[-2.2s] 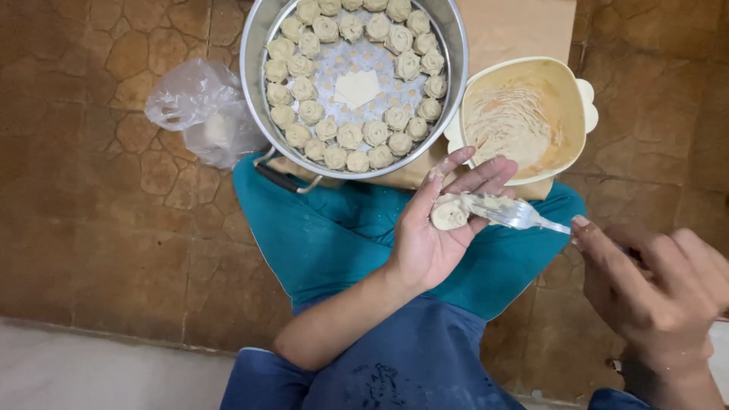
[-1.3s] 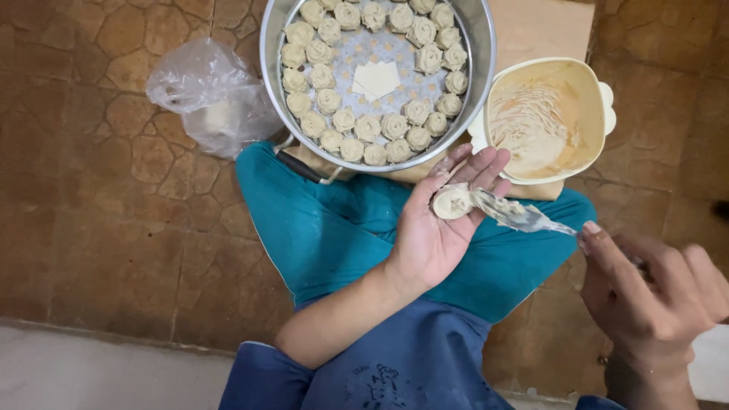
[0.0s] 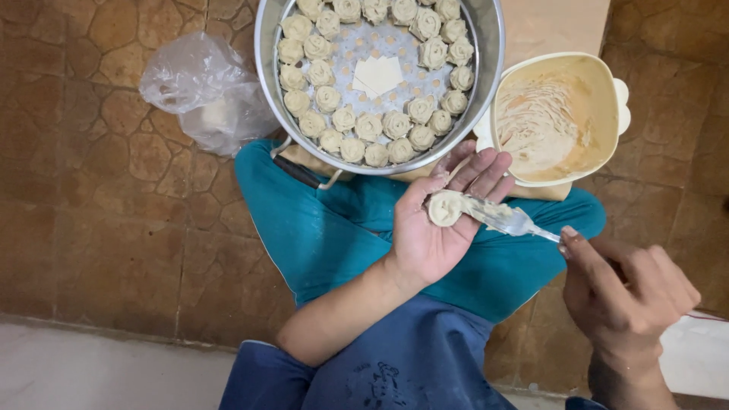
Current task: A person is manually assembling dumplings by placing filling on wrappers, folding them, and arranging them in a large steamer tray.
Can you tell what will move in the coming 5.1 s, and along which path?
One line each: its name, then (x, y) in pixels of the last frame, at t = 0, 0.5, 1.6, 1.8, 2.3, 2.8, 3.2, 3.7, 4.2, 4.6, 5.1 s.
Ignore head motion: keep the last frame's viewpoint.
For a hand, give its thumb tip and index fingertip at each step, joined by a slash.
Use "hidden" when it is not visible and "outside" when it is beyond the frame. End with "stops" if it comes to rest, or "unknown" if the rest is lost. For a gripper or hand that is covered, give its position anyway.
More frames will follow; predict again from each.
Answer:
metal fork: (542, 232) (528, 243) (555, 239) (547, 248) (551, 245) (558, 252) (569, 265) (588, 271) (672, 205) (568, 247) (562, 227)
rose-shaped dumpling: (444, 208) (444, 207) (458, 200) (458, 202) (465, 205) (471, 209) (469, 209) (468, 208) (464, 202) (469, 192) (472, 200)
left hand: (447, 176)/(474, 148) (438, 164)/(469, 140) (458, 166)/(482, 143) (451, 164)/(474, 143) (454, 167)/(490, 143) (461, 164)/(503, 143) (461, 165)/(493, 145) (445, 162)/(499, 139) (450, 152)/(502, 137) (462, 153)/(496, 134) (471, 160)/(510, 141)
right hand: (572, 230)/(564, 237) (561, 247)/(552, 248) (599, 246)/(583, 246) (592, 252)/(574, 256) (593, 247)/(576, 249) (593, 259)/(584, 255) (609, 275)/(598, 270) (623, 280)/(617, 268) (707, 231)/(693, 223) (610, 256)/(613, 265) (605, 245)/(608, 247)

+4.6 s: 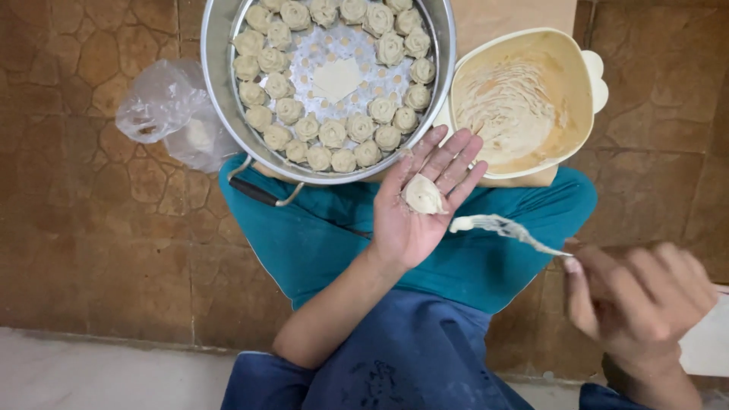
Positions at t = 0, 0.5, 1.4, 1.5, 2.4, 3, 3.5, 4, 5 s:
metal fork: (533, 243) (524, 222) (526, 217) (530, 212) (524, 211) (534, 217) (608, 168) (560, 148) (548, 145)
rose-shaped dumpling: (423, 195) (430, 200) (453, 214) (453, 214) (440, 203) (437, 203) (424, 188) (423, 173) (443, 168)
left hand: (409, 155)/(445, 131) (423, 161)/(466, 135) (449, 171)/(509, 156) (442, 167)/(509, 155) (432, 159)/(493, 152) (422, 162)/(484, 146) (403, 143)/(464, 135) (405, 134)/(455, 126) (429, 132)/(472, 125)
right hand: (575, 250)/(580, 259) (567, 240)/(572, 240) (565, 223)/(567, 225) (575, 221)/(569, 222) (560, 227)/(567, 219) (568, 240)/(579, 232) (647, 179)/(647, 182) (586, 145)/(603, 162) (563, 140)/(577, 143)

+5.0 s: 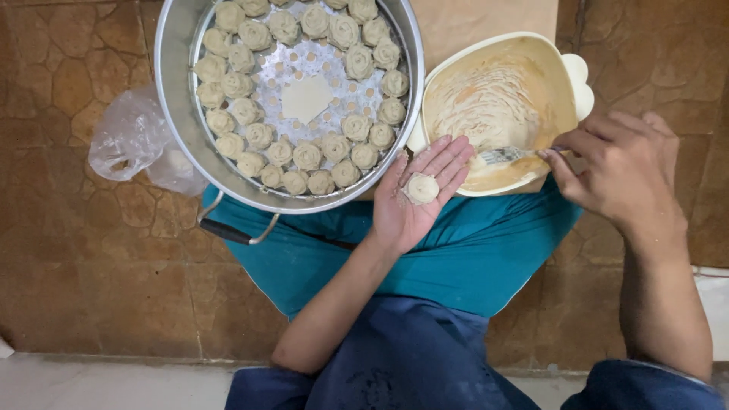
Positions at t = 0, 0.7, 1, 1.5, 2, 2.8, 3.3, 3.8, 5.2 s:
metal fork: (533, 153) (566, 154) (538, 224) (502, 257) (497, 262) (512, 257) (520, 251) (504, 248) (529, 258)
rose-shaped dumpling: (421, 188) (423, 188) (430, 205) (433, 247) (428, 256) (417, 260) (414, 248) (406, 248) (407, 247)
left hand: (403, 153)/(450, 139) (405, 150)/(452, 135) (405, 160)/(465, 149) (399, 194)/(482, 196) (398, 200)/(491, 210) (395, 211)/(478, 207) (390, 202)/(456, 168) (396, 224)/(448, 162) (406, 211)/(460, 170)
right hand: (548, 148)/(563, 150) (599, 149)/(606, 155) (572, 222)/(577, 221) (537, 255)/(541, 258) (552, 276)/(528, 262) (550, 259)/(556, 267) (562, 250)/(557, 260) (536, 247)/(544, 257) (572, 253)/(570, 278)

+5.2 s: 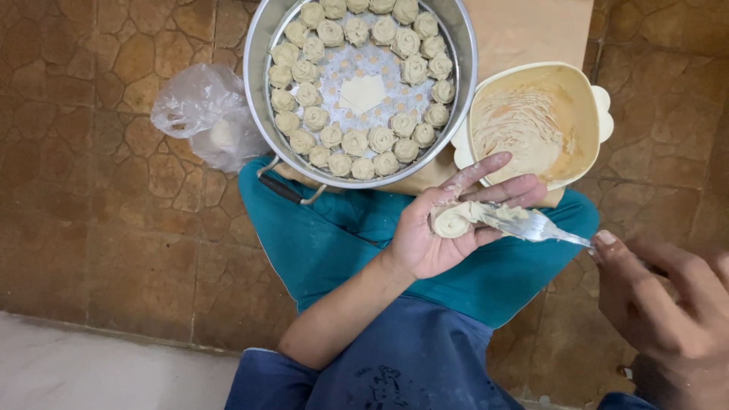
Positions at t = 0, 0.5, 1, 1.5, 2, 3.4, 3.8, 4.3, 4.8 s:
metal fork: (564, 236) (547, 232) (564, 246) (552, 246) (570, 237) (554, 239) (537, 228) (545, 236) (548, 242)
left hand: (458, 184)/(508, 156) (449, 181)/(505, 156) (449, 176)/(494, 152) (424, 169)/(472, 142) (446, 178)/(477, 154) (439, 179)/(472, 153) (439, 187)/(478, 160) (429, 196)/(474, 149) (439, 181)/(471, 155)
right hand: (604, 232)/(601, 253) (579, 233)/(582, 242) (607, 253)/(604, 253) (593, 244)/(588, 259) (617, 242)/(608, 248) (603, 237)/(590, 247) (573, 231)/(571, 235) (586, 238)/(581, 244) (586, 242)/(582, 253)

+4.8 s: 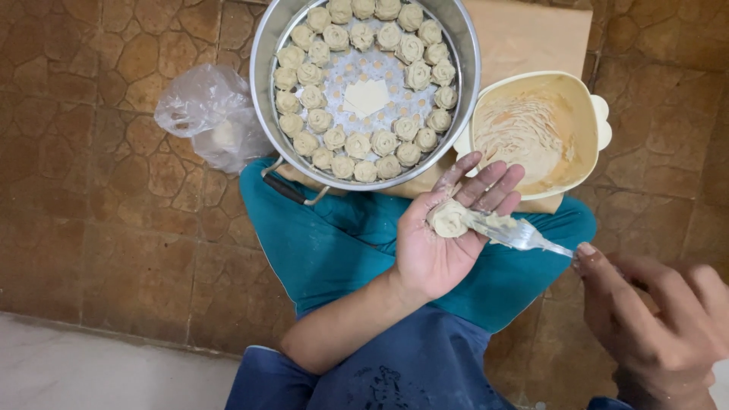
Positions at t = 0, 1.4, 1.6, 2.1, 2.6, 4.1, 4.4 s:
metal fork: (550, 246) (558, 246) (577, 240) (614, 189) (561, 178) (558, 220) (526, 251)
rose-shaped dumpling: (449, 219) (445, 218) (447, 218) (431, 197) (441, 190) (458, 200) (444, 220)
left hand: (444, 185)/(476, 159) (441, 185)/(472, 158) (432, 175)/(477, 152) (407, 156)/(462, 139) (427, 153)/(467, 143) (447, 159)/(490, 145) (433, 175)/(478, 163)
right hand: (588, 246)/(584, 258) (596, 246)/(592, 256) (616, 243)/(614, 250) (647, 202)/(642, 207) (585, 177)/(593, 190) (595, 222)/(598, 226) (559, 251)/(557, 259)

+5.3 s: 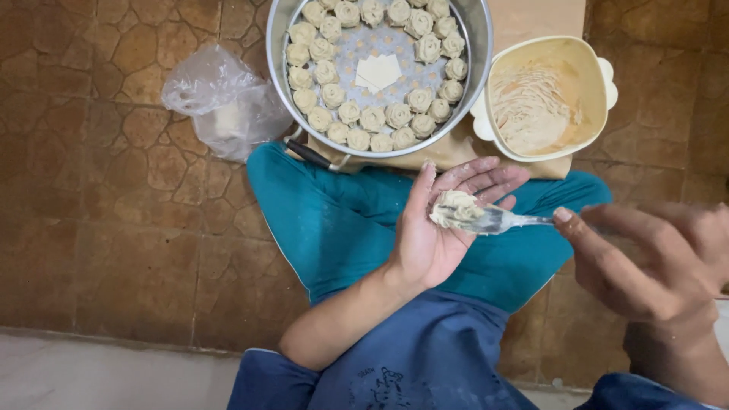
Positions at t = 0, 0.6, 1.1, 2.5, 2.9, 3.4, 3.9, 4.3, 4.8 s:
metal fork: (526, 220) (536, 223) (550, 219) (537, 233) (541, 240) (542, 250) (524, 258) (543, 263) (628, 177)
rose-shaped dumpling: (453, 210) (444, 230) (439, 229) (430, 223) (429, 221) (427, 225) (424, 224) (420, 218) (425, 212)
left hand: (430, 161)/(498, 163) (420, 175)/(498, 181) (415, 173)/(493, 175) (414, 199)/(449, 149) (424, 188)/(450, 150) (415, 195)/(438, 150) (410, 181)/(437, 151) (384, 177)/(425, 151) (400, 167)/(445, 149)
right hand: (586, 231)/(558, 218) (592, 214)/(571, 220) (603, 209)/(589, 218) (585, 225)/(579, 234) (600, 235)/(588, 243) (599, 244)/(591, 251) (582, 261)/(563, 260) (592, 251)/(581, 260) (665, 198)/(658, 198)

